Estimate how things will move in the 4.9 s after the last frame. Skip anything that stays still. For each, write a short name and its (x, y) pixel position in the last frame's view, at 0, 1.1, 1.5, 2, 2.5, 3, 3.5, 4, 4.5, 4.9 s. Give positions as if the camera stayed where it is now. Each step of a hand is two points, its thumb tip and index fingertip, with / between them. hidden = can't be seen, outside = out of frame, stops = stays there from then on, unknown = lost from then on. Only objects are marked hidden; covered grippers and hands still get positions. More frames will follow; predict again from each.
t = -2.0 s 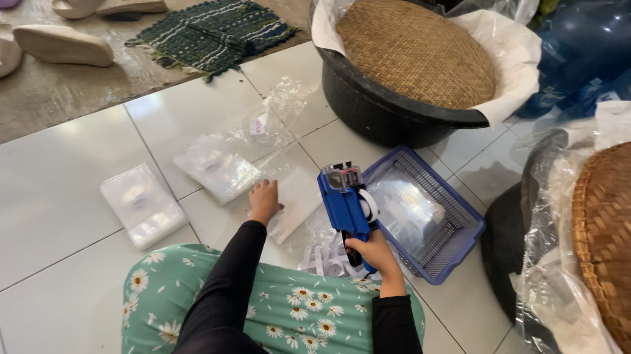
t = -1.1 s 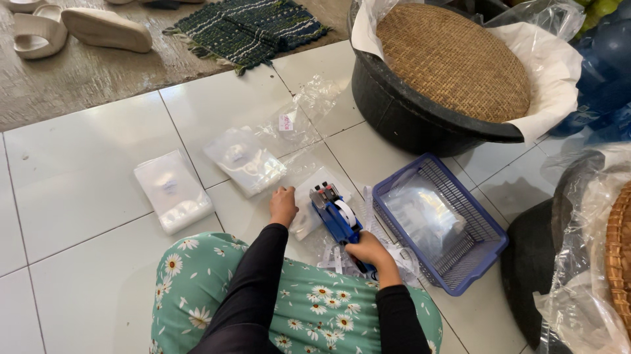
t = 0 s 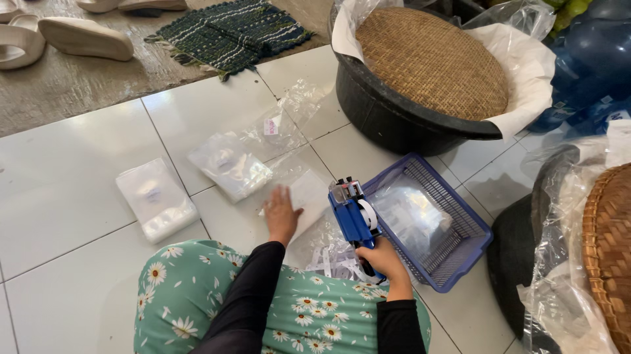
blue price label gun: (354, 218) (354, 207) (341, 206) (332, 209) (348, 201) (396, 173) (525, 191) (450, 143) (360, 201) (342, 220)
clear plastic bag: (299, 199) (317, 176) (427, 201) (419, 215) (412, 214) stops
left hand: (304, 206)/(286, 182) (297, 157)/(287, 151) (408, 196)/(409, 189) (428, 198)/(431, 175) (315, 298)/(308, 290) (343, 283)/(339, 275) (415, 343)/(409, 336) (331, 337)/(343, 324) (305, 251)/(298, 240) (288, 219)/(277, 198)
right hand: (358, 250)/(359, 251) (347, 237)/(345, 237) (339, 232)/(340, 225) (333, 230)/(334, 227) (331, 228)/(330, 229) (428, 224)/(437, 207) (536, 247)/(567, 242) (447, 204)/(467, 195) (353, 236)/(360, 236) (347, 253)/(354, 251)

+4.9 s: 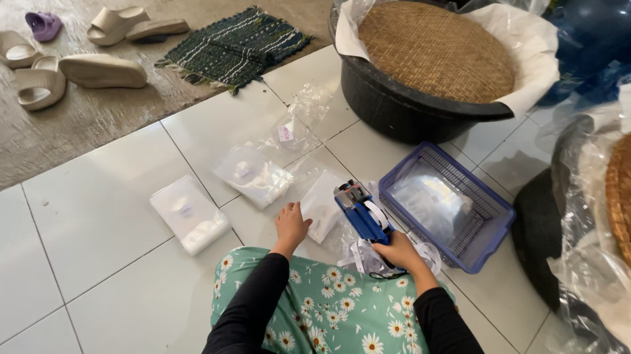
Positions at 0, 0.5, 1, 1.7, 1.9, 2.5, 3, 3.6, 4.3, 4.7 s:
blue price label gun: (364, 214) (346, 218) (348, 218) (368, 214) (368, 209) (378, 211) (359, 208) (354, 209) (344, 210) (338, 212)
clear plastic bag: (321, 204) (321, 204) (321, 204) (321, 204) (321, 204) (315, 200) (318, 185) (435, 201) stops
left hand: (312, 220)/(299, 200) (314, 225)/(309, 201) (313, 226)/(309, 201) (338, 220)/(327, 195) (338, 221)/(326, 194) (306, 219)/(287, 208) (300, 177)/(298, 174) (450, 210)/(426, 187) (304, 212)/(296, 198) (308, 216)/(309, 198)
right hand: (373, 246)/(379, 243) (364, 250)/(373, 248) (366, 246)/(372, 243) (370, 247)/(370, 245) (369, 243)/(369, 240) (370, 239)/(370, 238) (354, 238)/(355, 239) (349, 240)/(353, 245) (357, 242)/(363, 241) (356, 241)/(360, 236)

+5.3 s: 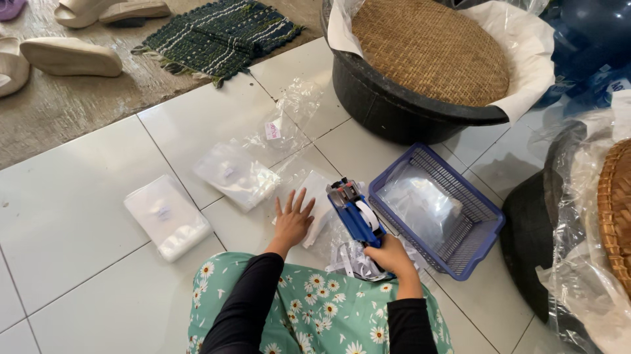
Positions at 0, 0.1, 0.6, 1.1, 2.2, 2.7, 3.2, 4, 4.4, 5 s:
blue price label gun: (355, 214) (355, 212) (359, 218) (376, 206) (349, 206) (346, 208) (373, 206) (349, 220) (332, 235) (327, 233)
clear plastic bag: (309, 203) (309, 203) (309, 203) (304, 201) (414, 159) (439, 191) (423, 206) stops
left hand: (313, 216)/(315, 196) (313, 219)/(314, 201) (315, 212)/(295, 187) (282, 211)/(279, 209) (394, 213)/(398, 209) (426, 213)/(413, 201) (330, 209)/(299, 184) (305, 233)/(287, 198) (300, 233)/(296, 206) (300, 236)/(299, 209)
right hand: (368, 250)/(373, 247) (366, 248)/(371, 245) (357, 253)/(359, 253) (363, 235)/(361, 234) (344, 237)/(344, 239) (339, 238)/(341, 240) (359, 233)/(356, 235) (352, 255)/(356, 257) (343, 270)/(348, 266) (338, 268)/(344, 268)

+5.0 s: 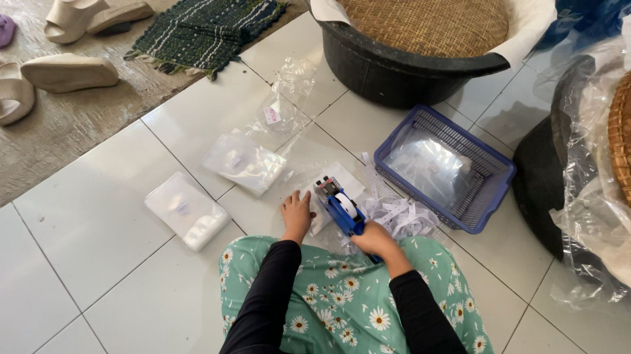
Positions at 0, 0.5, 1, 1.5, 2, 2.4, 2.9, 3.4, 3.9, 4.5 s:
blue price label gun: (340, 207) (385, 211) (382, 213) (379, 208) (373, 208) (378, 200) (368, 204) (345, 200) (352, 213) (389, 203)
clear plastic bag: (321, 194) (321, 194) (321, 194) (318, 194) (350, 170) (445, 129) (432, 168) stops
left hand: (315, 214)/(310, 188) (324, 209)/(326, 186) (332, 212)/(315, 183) (295, 196)/(292, 195) (330, 160)/(331, 161) (422, 144)/(418, 134) (327, 178)/(322, 161) (321, 215)/(315, 186) (320, 215)/(314, 185) (336, 217)/(325, 187)
right hand: (354, 239)/(361, 238) (382, 245)/(379, 245) (381, 246)/(377, 244) (376, 240)/(373, 240) (372, 236)/(367, 240) (374, 234)/(367, 239) (367, 237)/(366, 240) (360, 230)/(365, 228) (362, 242)/(366, 242) (386, 232)/(379, 236)

